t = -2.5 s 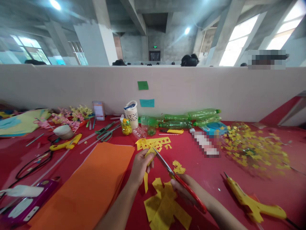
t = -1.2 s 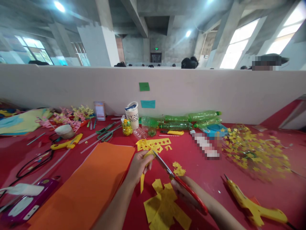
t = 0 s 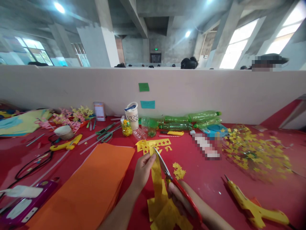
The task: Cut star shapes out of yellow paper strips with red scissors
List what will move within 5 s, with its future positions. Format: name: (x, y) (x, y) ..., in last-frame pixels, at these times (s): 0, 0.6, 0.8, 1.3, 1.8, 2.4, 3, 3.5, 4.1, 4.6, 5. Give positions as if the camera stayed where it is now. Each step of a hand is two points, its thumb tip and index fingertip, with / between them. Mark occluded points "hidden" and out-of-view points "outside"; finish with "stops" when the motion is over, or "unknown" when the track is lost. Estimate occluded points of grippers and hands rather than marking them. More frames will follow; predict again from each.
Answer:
red-handled scissors: (173, 180) (173, 180) (173, 180) (174, 180) (175, 179) (177, 174) (173, 182) stops
yellow paper strip: (157, 174) (158, 174) (158, 174) (158, 174) (148, 171) (155, 153) (140, 155) (136, 149) (138, 148) (139, 149) (136, 151)
left hand: (157, 155)/(154, 165) (156, 155)/(154, 165) (155, 155)/(155, 165) (156, 155)/(155, 164) (153, 155)/(154, 160) (162, 161)/(164, 174) (152, 153)/(155, 165) (150, 152)/(152, 161) (150, 153)/(151, 160) (150, 153)/(151, 160) (148, 153)/(149, 163)
right hand: (169, 180)/(170, 196) (168, 181)/(171, 196) (169, 181)/(171, 195) (169, 181)/(173, 197) (171, 180)/(177, 196) (171, 172)/(175, 190) (166, 180)/(172, 194) (168, 184)/(173, 197) (169, 181)/(176, 198) stops

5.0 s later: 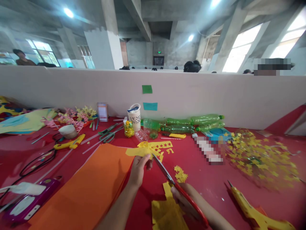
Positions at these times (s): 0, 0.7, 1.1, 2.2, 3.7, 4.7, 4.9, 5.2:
yellow paper strip: (139, 152) (133, 160) (133, 153) (130, 168) (146, 142) (151, 147) (151, 145) (152, 145)
left hand: (150, 155)/(151, 165) (154, 156)/(154, 164) (151, 156)/(150, 165) (155, 157)/(156, 169) (148, 153)/(151, 155) (149, 154)/(148, 162) stops
right hand: (171, 185)/(178, 200) (171, 186)/(175, 201) (172, 188)/(178, 201) (170, 185)/(173, 201) (170, 185)/(178, 201) (170, 192)/(182, 203) (171, 194)/(182, 203) (170, 196)/(182, 204)

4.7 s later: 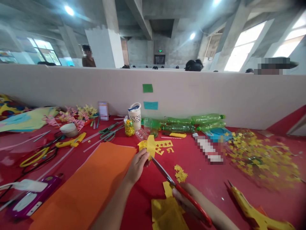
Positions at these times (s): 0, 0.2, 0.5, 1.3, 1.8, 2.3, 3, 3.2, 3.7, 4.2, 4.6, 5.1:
yellow paper strip: (151, 146) (151, 145) (153, 144) (148, 146) (147, 147) (147, 147) (149, 148) (151, 151) (152, 149) (158, 152) (160, 152) (158, 154)
left hand: (149, 153)/(148, 161) (149, 153)/(147, 160) (149, 153)/(147, 161) (150, 154)/(151, 162) (153, 154)/(153, 161) (153, 154)/(154, 159) (149, 153)/(149, 160) (150, 155)/(147, 162) (153, 155)/(156, 162) (150, 153)/(151, 160) stops
right hand: (170, 191)/(182, 203) (171, 193)/(182, 203) (170, 195)/(182, 204) (174, 186)/(180, 199) (171, 184)/(174, 201) unknown

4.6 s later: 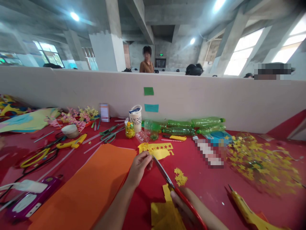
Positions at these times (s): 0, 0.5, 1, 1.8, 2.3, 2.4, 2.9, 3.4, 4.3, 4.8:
red-handled scissors: (175, 189) (176, 188) (175, 187) (176, 188) (176, 188) (176, 188) (176, 188) (176, 188) (174, 179) (181, 174)
yellow paper strip: (160, 154) (158, 156) (159, 157) (158, 154) (158, 154) (158, 154) (157, 154) (154, 156) (162, 164) (162, 164)
left hand: (151, 156)/(150, 164) (151, 156)/(150, 164) (151, 156)/(150, 164) (153, 158)/(152, 167) (153, 158)/(153, 166) (153, 159)/(153, 166) (152, 158)/(154, 165) (150, 158)/(149, 164) (153, 165)/(151, 170) (168, 183)/(167, 189)
right hand: (170, 190)/(177, 203) (168, 196)/(179, 206) (168, 196)/(179, 205) (172, 189)/(177, 205) (170, 187)/(175, 206) (171, 186)/(177, 206) (167, 191)/(179, 204) (172, 190)/(176, 207) (169, 181)/(171, 195) (170, 180)/(176, 188)

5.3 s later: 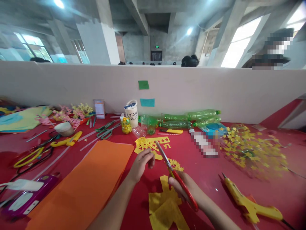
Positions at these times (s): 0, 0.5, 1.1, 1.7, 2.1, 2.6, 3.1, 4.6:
small yellow paper star: (156, 160) (148, 149) stops
right hand: (166, 177)/(175, 185) (165, 185)/(177, 189) (164, 180)/(174, 190) (165, 183)/(177, 191) (166, 182)/(177, 190) (165, 182)/(176, 191) (167, 180)/(174, 192) (163, 176)/(171, 190)

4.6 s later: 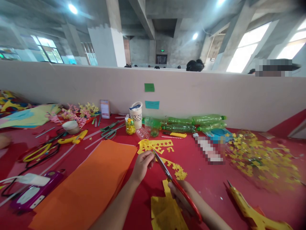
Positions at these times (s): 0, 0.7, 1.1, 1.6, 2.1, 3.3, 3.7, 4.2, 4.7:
red-handled scissors: (173, 180) (190, 166) (190, 165) (190, 166) (188, 166) (189, 166) (180, 177) stops
yellow paper strip: (163, 160) (163, 160) (165, 160) (159, 150) (179, 174) (178, 160) (158, 146) (157, 150) (157, 155)
left hand: (154, 153)/(154, 162) (183, 178)/(179, 179) (160, 164)/(165, 158) (153, 151)/(155, 150) (172, 162)/(169, 163) (170, 160)/(171, 168) (156, 149)/(155, 153) (159, 151)/(159, 154) (159, 153)/(159, 159)
right hand: (167, 180)/(175, 196) (184, 164)/(187, 177) (184, 164)/(188, 177) (182, 166)/(187, 176) (177, 170)/(183, 180) (180, 168)/(185, 178) (174, 183)/(187, 189) (173, 184)/(186, 190) (172, 181)/(180, 193)

